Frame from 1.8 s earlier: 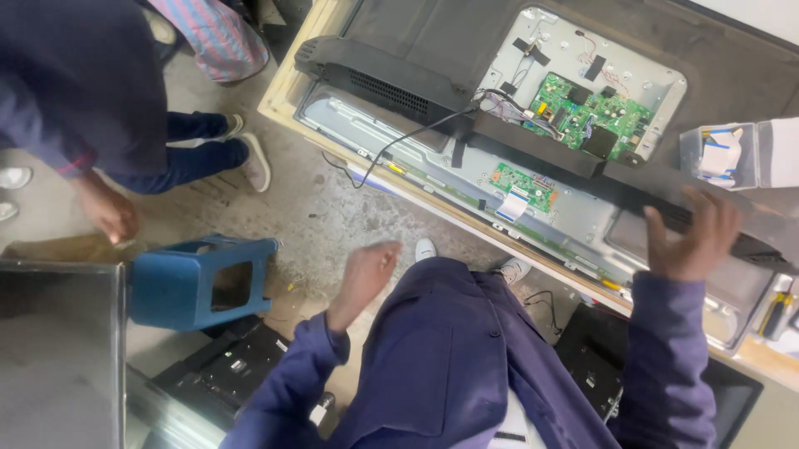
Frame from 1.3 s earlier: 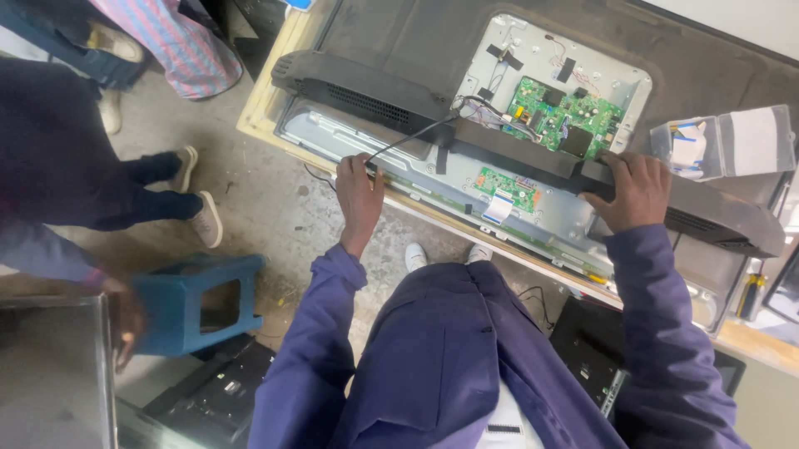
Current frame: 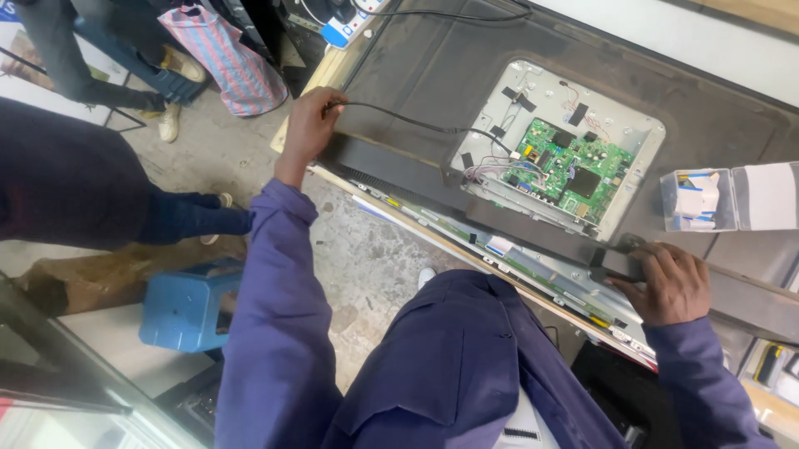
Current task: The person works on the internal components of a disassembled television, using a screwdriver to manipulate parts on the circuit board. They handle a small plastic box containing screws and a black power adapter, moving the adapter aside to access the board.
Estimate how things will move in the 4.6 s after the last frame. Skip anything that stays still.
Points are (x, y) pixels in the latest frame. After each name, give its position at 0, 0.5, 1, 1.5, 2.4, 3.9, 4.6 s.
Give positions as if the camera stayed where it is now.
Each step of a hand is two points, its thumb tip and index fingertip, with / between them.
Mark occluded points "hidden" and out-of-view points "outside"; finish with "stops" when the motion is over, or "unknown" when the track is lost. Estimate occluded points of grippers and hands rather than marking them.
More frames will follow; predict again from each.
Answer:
long black plastic speaker cover: (524, 228) (573, 230) (656, 133) (617, 97) (581, 100) stops
small clear plastic box with hinged lid: (702, 200) (702, 200) (702, 200) (702, 200) (703, 198) (562, 227) (456, 265)
black power cable: (406, 120) (448, 139) (402, 147) (405, 171) (410, 179) (401, 185) (401, 185)
left hand: (342, 107)/(344, 101) (319, 138)/(329, 126) (345, 156)/(350, 157) (357, 183)/(359, 176) (360, 200)/(360, 183) (441, 278)/(451, 271) (448, 270)/(449, 264)
right hand: (605, 280)/(636, 257) (667, 290)/(705, 258) (763, 183)/outside (708, 126)/(736, 88) (778, 181)/outside (557, 239)/(577, 208) (446, 282)/(472, 247)

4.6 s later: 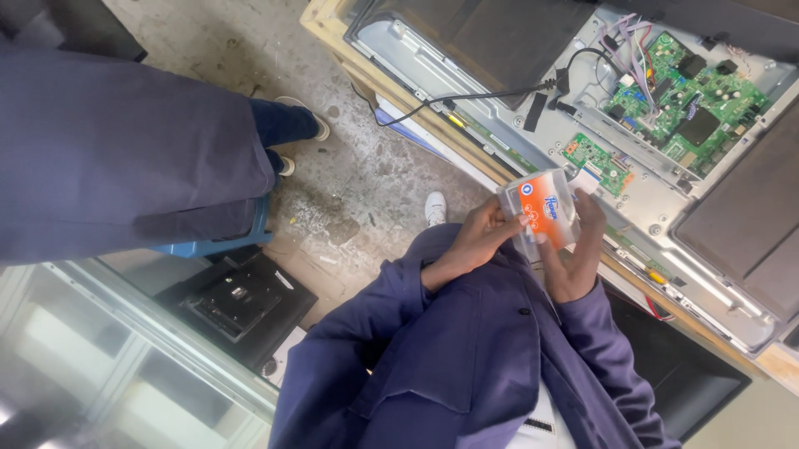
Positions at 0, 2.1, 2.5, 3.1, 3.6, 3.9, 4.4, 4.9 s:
left hand: (529, 217)/(525, 208) (449, 136)/(448, 133) (431, 122)/(431, 111) (435, 113)/(433, 110) (436, 114)/(433, 112) (435, 115)/(433, 113) (440, 114)/(440, 110) (460, 113)/(464, 112)

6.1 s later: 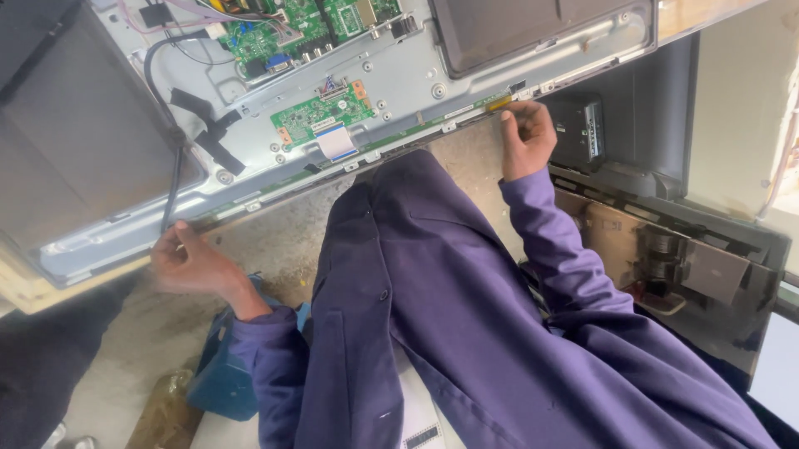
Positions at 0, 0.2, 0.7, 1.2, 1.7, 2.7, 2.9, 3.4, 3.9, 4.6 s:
left hand: (179, 231)/(179, 232) (176, 232)/(178, 232) (175, 227)/(173, 231) (176, 230)/(176, 233) (179, 234)/(178, 235) (472, 140)/(481, 106) (488, 139)/(482, 104) (493, 144)/(509, 110) (543, 163)/(561, 137) (458, 141)/(478, 112)
right hand: (504, 112)/(508, 105) (505, 111)/(514, 100) (507, 99)/(516, 97) (519, 93)/(524, 92) (517, 90)/(516, 91) (516, 98)/(528, 98) (520, 97)/(529, 96) (526, 101)/(529, 101) (531, 93)/(539, 99) (498, 111)/(494, 114)

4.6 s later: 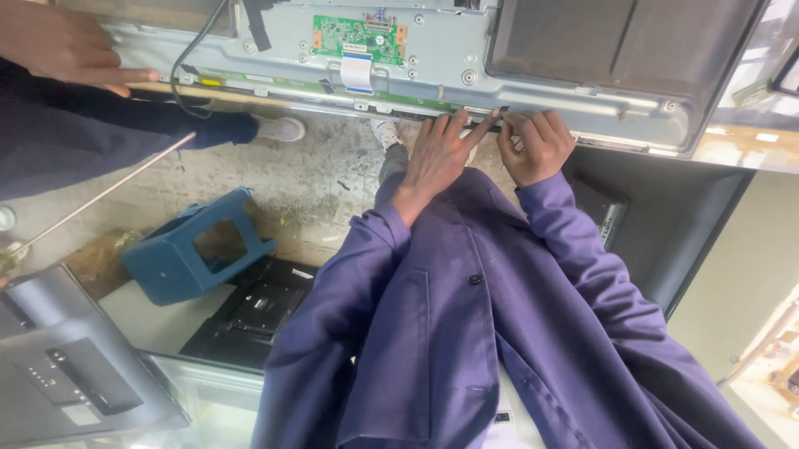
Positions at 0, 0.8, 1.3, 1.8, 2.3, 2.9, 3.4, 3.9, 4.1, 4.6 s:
left hand: (469, 136)/(497, 112) (471, 137)/(492, 114) (470, 136)/(494, 113) (471, 138)/(498, 114) (470, 138)/(495, 112) (467, 136)/(498, 111) (475, 135)/(509, 108) (475, 134)/(515, 106) stops
right hand: (513, 117)/(507, 117) (500, 122)/(501, 123) (521, 163)/(518, 133) (520, 163)/(517, 137) (518, 134)/(503, 112) (520, 134)/(507, 107) (544, 147)/(541, 125) (542, 152)/(543, 127) (542, 148)/(543, 126) (547, 140)/(542, 125)

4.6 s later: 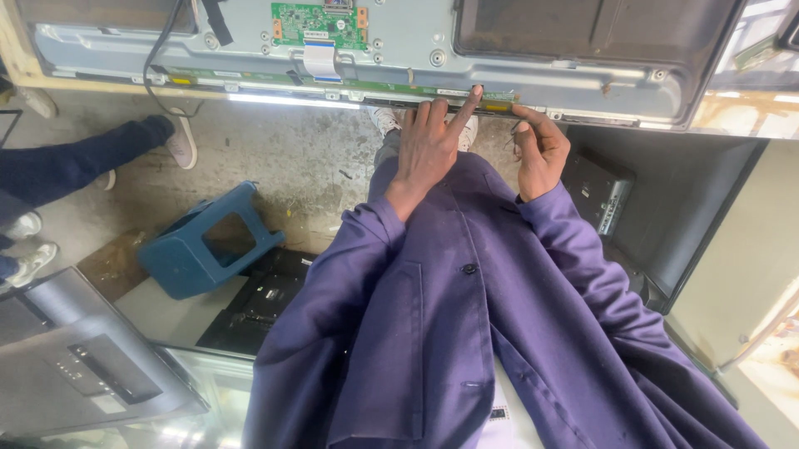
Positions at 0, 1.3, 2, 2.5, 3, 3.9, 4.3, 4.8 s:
left hand: (445, 120)/(480, 88) (451, 130)/(475, 99) (451, 140)/(469, 109) (377, 149)/(389, 128) (260, 132)/(264, 116) (157, 110)/(164, 105) (166, 108)/(178, 107) (177, 109)/(178, 105)
right hand: (521, 122)/(516, 107) (530, 127)/(524, 114) (516, 132)/(507, 115) (475, 128)/(465, 113) (368, 112)/(362, 96) (297, 107)/(299, 93) (304, 110)/(303, 96) (311, 113)/(310, 98)

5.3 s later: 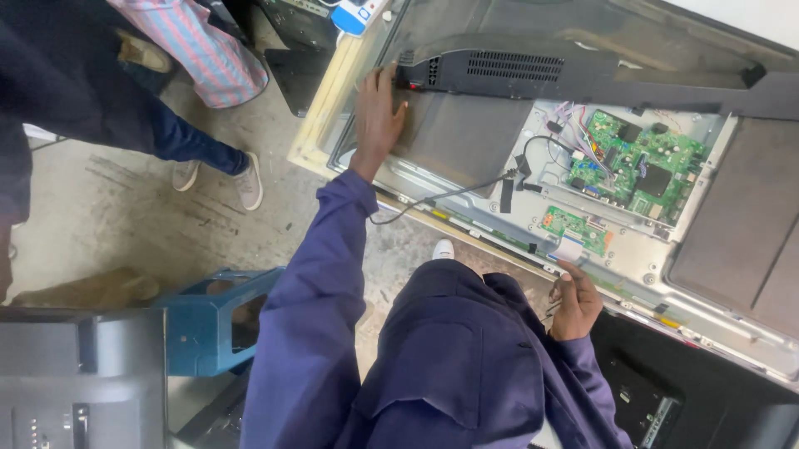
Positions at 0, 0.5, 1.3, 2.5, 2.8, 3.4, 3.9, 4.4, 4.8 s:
left hand: (405, 105)/(396, 66) (398, 92)/(405, 54) (398, 90)/(405, 54) (528, 156)/(535, 152) (563, 203)/(568, 200) (549, 230)/(554, 223) (574, 196)/(583, 187) (566, 205)/(573, 198) (570, 199)/(576, 197)
right hand: (567, 274)/(562, 263) (577, 280)/(572, 269) (575, 275)/(570, 263) (606, 267)/(600, 259) (608, 185)/(620, 181) (603, 175)/(604, 174) (615, 173)/(607, 176) (603, 184)/(606, 181) (602, 190)/(603, 185)

